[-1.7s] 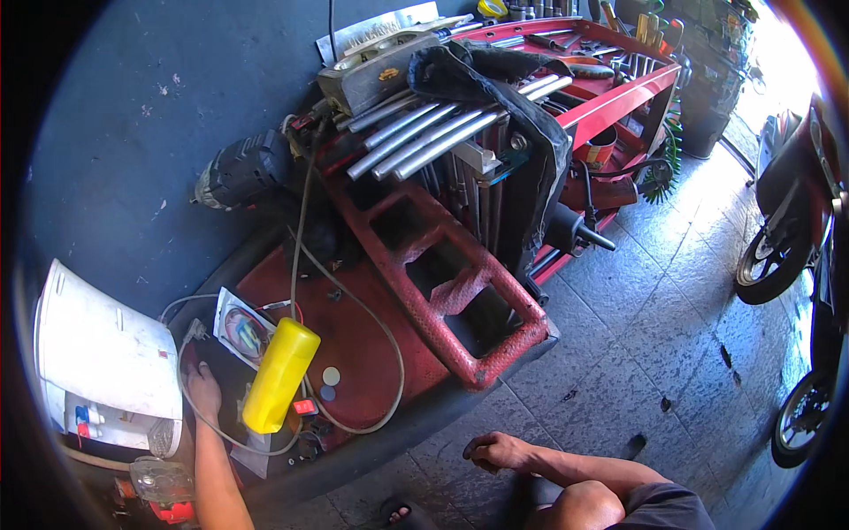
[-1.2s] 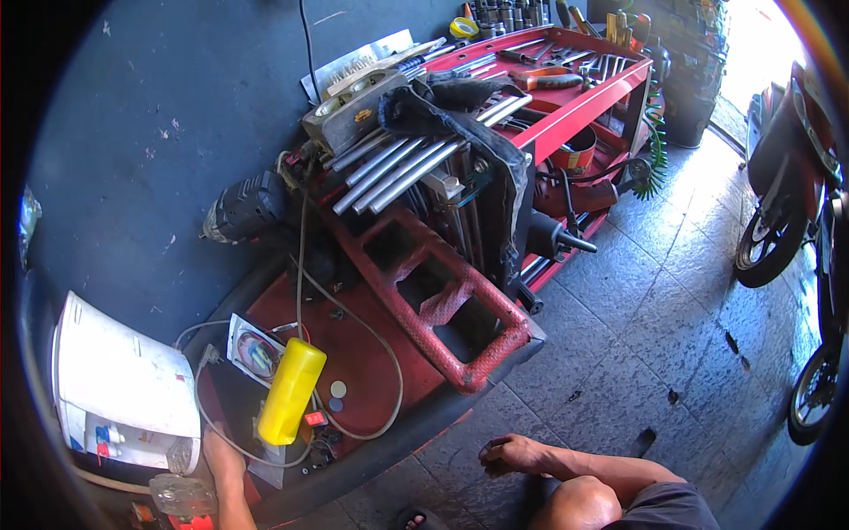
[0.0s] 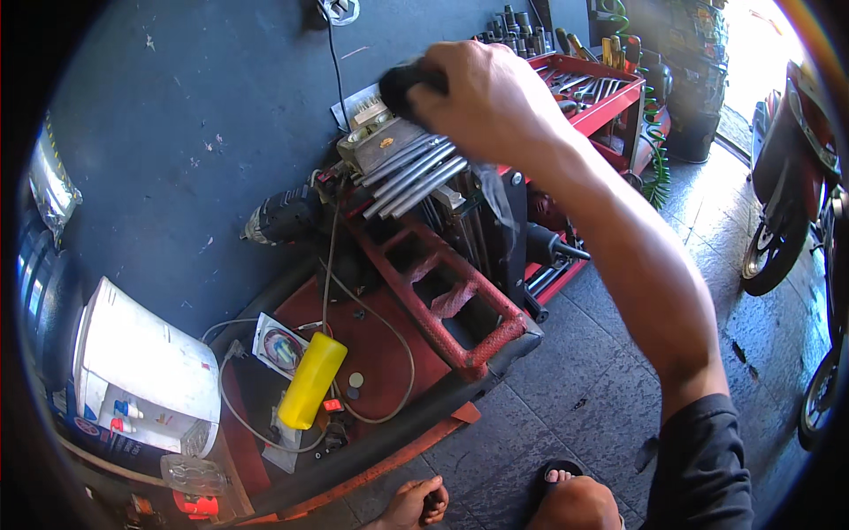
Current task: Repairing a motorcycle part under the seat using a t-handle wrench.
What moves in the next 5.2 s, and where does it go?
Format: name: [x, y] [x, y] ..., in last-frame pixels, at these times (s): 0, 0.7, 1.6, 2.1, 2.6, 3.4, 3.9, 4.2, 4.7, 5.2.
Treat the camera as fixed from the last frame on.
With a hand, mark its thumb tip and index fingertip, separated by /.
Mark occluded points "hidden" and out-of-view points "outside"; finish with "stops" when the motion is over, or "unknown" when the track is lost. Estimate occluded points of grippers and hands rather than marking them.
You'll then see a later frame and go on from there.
dark cloth rag: [422, 93] [409, 372] [409, 372] [409, 372] [409, 372] hidden hidden hidden hidden hidden
silver T-handle wrench: hidden hidden hidden [453, 116] [598, 78] hidden hidden hidden hidden hidden
dark-shafted T-handle wrench: hidden hidden hidden [468, 120] [588, 107] hidden hidden hidden hidden hidden
left hand: [439, 474]/[442, 501] [433, 481]/[432, 505] [410, 478]/[414, 500] outside outside outside unknown
right hand: [417, 88]/[435, 84] [456, 156]/[447, 153] [454, 155]/[435, 137] [420, 38]/[421, 23] unknown

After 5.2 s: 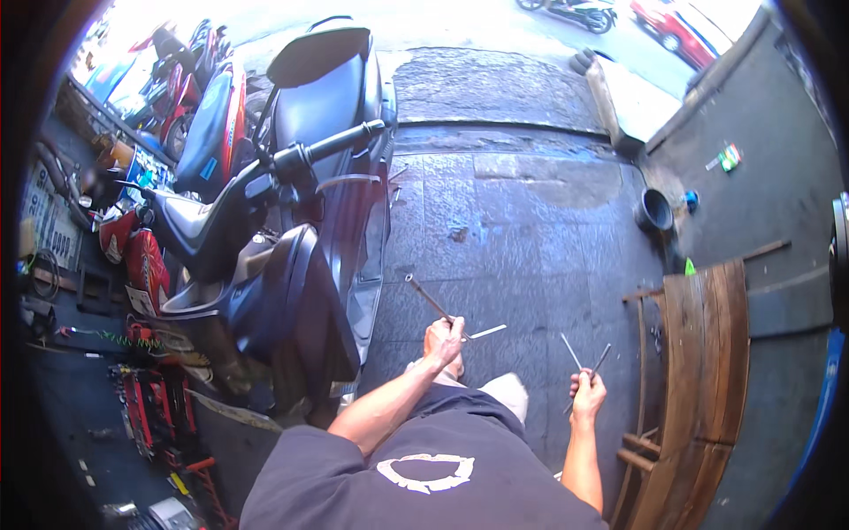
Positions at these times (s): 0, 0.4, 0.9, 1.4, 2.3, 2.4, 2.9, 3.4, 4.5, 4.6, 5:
silver T-handle wrench: [574, 358] [575, 280] [545, 230] [598, 256] [510, 93] [499, 78] [467, 39] outside [240, 15] [234, 16] [212, 32]
dark-shafted T-handle wrench: [432, 302] [408, 279] [362, 278] [355, 289] hidden hidden hidden hidden hidden hidden hidden
handful of small bolts: hidden hidden hidden hidden hidden hidden outside outside [231, 31] [223, 31] [208, 47]
left hand: [459, 316]/[458, 326] [413, 270]/[411, 276] [361, 265]/[367, 278] [355, 279]/[360, 293] [424, 93]/[429, 100] [417, 61]/[423, 64] outside outside [226, 33]/[227, 32] [218, 34]/[220, 33] [204, 50]/[205, 49]
right hand: [584, 372]/[580, 369] [591, 284]/[589, 286] [568, 226]/[565, 229] [609, 254]/[609, 253] [514, 100]/[520, 106] [496, 81]/[501, 87] [474, 40]/[478, 43] outside [250, 2]/[251, 4] [244, 4]/[245, 6] [216, 20]/[217, 21]

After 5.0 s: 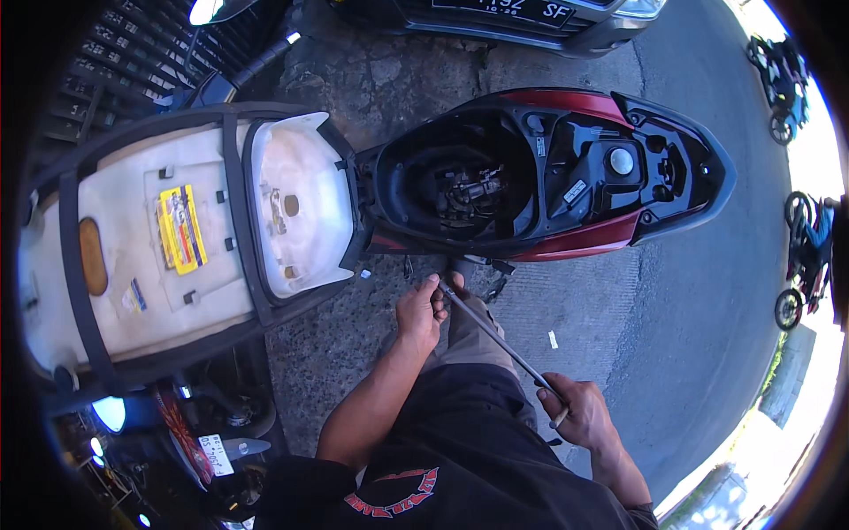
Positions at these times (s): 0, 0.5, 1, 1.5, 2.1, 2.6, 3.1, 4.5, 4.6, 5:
silver T-handle wrench: [499, 339] [530, 261] [521, 252] [548, 230] [543, 230] [545, 228] [535, 242] [548, 229] [549, 234] [543, 234]
left hand: [435, 274]/[436, 284] [491, 231]/[480, 240] [490, 233]/[488, 238] [493, 229]/[495, 224] [552, 224]/[539, 231] [557, 228]/[547, 234] [553, 222]/[543, 231] [556, 232]/[552, 229] [555, 232]/[551, 230] [553, 220]/[546, 226]
right hand: [544, 394]/[545, 383] [564, 279]/[569, 287] [544, 260]/[552, 265] [547, 233]/[564, 250] [574, 261]/[563, 255] [548, 236]/[533, 225] [580, 223]/[577, 210] [554, 246]/[538, 225] [552, 247]/[540, 223] [540, 209]/[545, 254]

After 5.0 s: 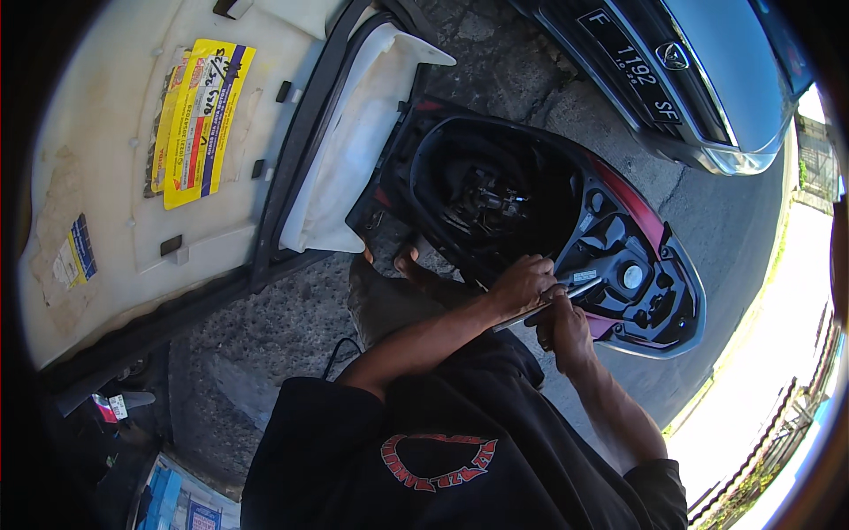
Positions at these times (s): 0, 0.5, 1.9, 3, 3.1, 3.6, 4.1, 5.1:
silver T-handle wrench: [544, 301] [547, 298] [550, 303] [492, 284] [498, 292] [510, 298] [524, 285] [541, 270]
handful of small bolts: hidden hidden hidden [461, 249] [476, 222] stops
left hand: [556, 292]/[546, 291] [538, 287]/[535, 279] [541, 280]/[529, 277] [461, 233]/[469, 234] [463, 209]/[481, 209] [467, 199]/[492, 188] [457, 192]/[473, 193] [464, 197]/[482, 200]
right hand: [561, 285]/[540, 322] [535, 294]/[544, 280] [545, 284]/[551, 275] [501, 299]/[519, 282] [512, 308]/[525, 289] [526, 311]/[531, 291] [533, 301]/[543, 285] [549, 294]/[544, 285]

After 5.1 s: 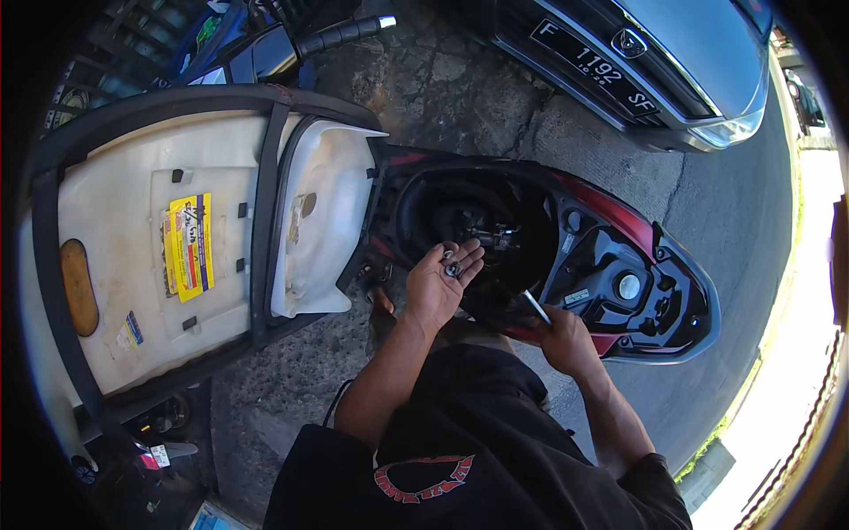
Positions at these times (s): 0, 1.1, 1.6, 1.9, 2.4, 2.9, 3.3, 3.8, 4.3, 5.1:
silver T-handle wrench: [525, 301] [498, 276] [508, 261] [530, 283] [532, 291] [544, 293] [548, 281] [556, 243] [561, 231] [599, 222]
handful of small bolts: [451, 264] [473, 314] hidden hidden hidden hidden hidden hidden hidden hidden
left hand: [439, 245]/[454, 246] [470, 291]/[479, 298] [490, 281]/[496, 288] [456, 227]/[462, 240] [483, 227]/[482, 241] [505, 229]/[500, 242] [510, 214]/[504, 228] [519, 205]/[521, 209] [527, 209]/[525, 209] [585, 219]/[578, 188]
right hand: [535, 322]/[532, 314] [481, 308]/[491, 305] [488, 303]/[499, 295] [564, 328]/[565, 311] [574, 336]/[573, 321] [575, 340]/[576, 320] [572, 315]/[574, 311] [569, 256]/[573, 269] [577, 243]/[581, 250] [606, 195]/[598, 225]

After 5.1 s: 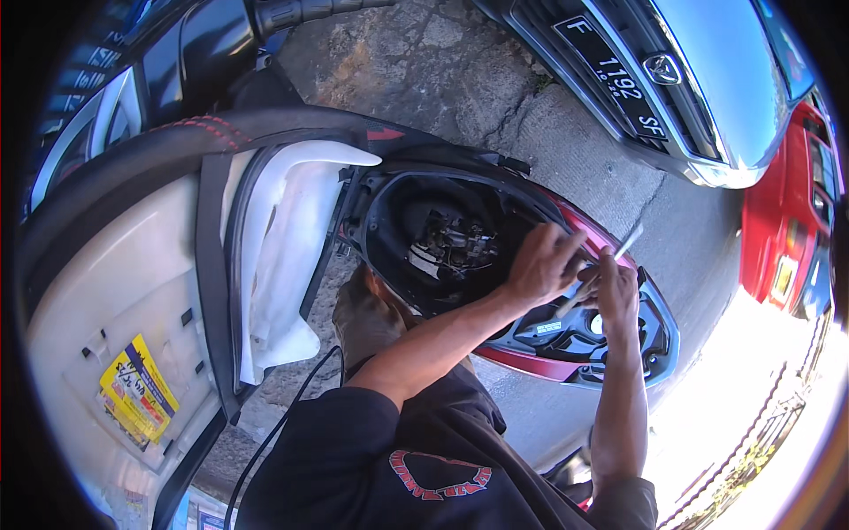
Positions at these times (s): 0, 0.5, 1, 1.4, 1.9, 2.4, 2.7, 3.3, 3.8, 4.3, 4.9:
silver T-handle wrench: [590, 270] [583, 242] [580, 259] [576, 240] [589, 249] [592, 253] [570, 227] [585, 239] [555, 238] [542, 250] [506, 271]
left hand: [575, 259]/[576, 229] [595, 241]/[580, 238] [597, 235]/[581, 235] [597, 229]/[580, 232] [597, 237]/[579, 236] [585, 241]/[578, 236] [570, 227]/[565, 223] [560, 214]/[544, 212] [502, 223]/[508, 215] [443, 226]/[452, 224] [434, 227]/[438, 233]
right hand: [605, 247]/[587, 271] [608, 289]/[603, 274] [590, 293]/[584, 286] [604, 293]/[588, 291] [614, 269]/[599, 247] [603, 265]/[599, 237] [572, 249]/[576, 245] [602, 218]/[594, 219] [567, 253]/[577, 245] [581, 275]/[583, 273] [563, 310]/[566, 307]

